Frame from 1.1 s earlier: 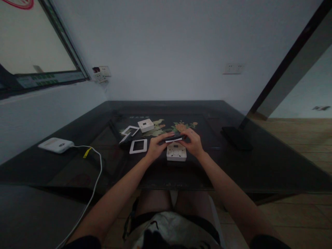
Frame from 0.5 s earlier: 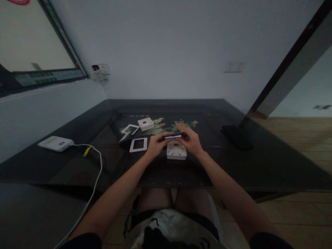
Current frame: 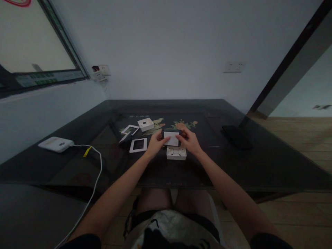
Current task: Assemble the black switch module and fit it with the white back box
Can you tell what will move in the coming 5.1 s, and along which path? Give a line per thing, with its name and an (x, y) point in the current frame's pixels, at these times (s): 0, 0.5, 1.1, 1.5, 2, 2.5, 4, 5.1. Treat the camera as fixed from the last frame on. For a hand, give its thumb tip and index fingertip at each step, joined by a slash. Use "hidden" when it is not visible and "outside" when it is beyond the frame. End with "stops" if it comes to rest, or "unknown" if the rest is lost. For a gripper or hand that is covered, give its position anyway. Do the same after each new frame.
black switch module with white face: (171, 138) (173, 137) (172, 137) (155, 133) stops
white open back box: (176, 151) (176, 151) (176, 151) (176, 151) (176, 151) (174, 152) (145, 143) (142, 138)
left hand: (171, 137)/(170, 132) (174, 142)/(167, 124) (172, 146)/(171, 127) (159, 137)/(154, 127) (159, 139)/(153, 131) (165, 139)/(166, 132) (148, 151)/(147, 138) (144, 143)/(141, 131)
right hand: (176, 135)/(180, 137) (178, 133)/(180, 135) (181, 130)/(182, 134) (180, 130)/(180, 136) (179, 134)/(180, 137) (178, 146)/(182, 146) (170, 145)/(168, 141) (170, 147)/(168, 143)

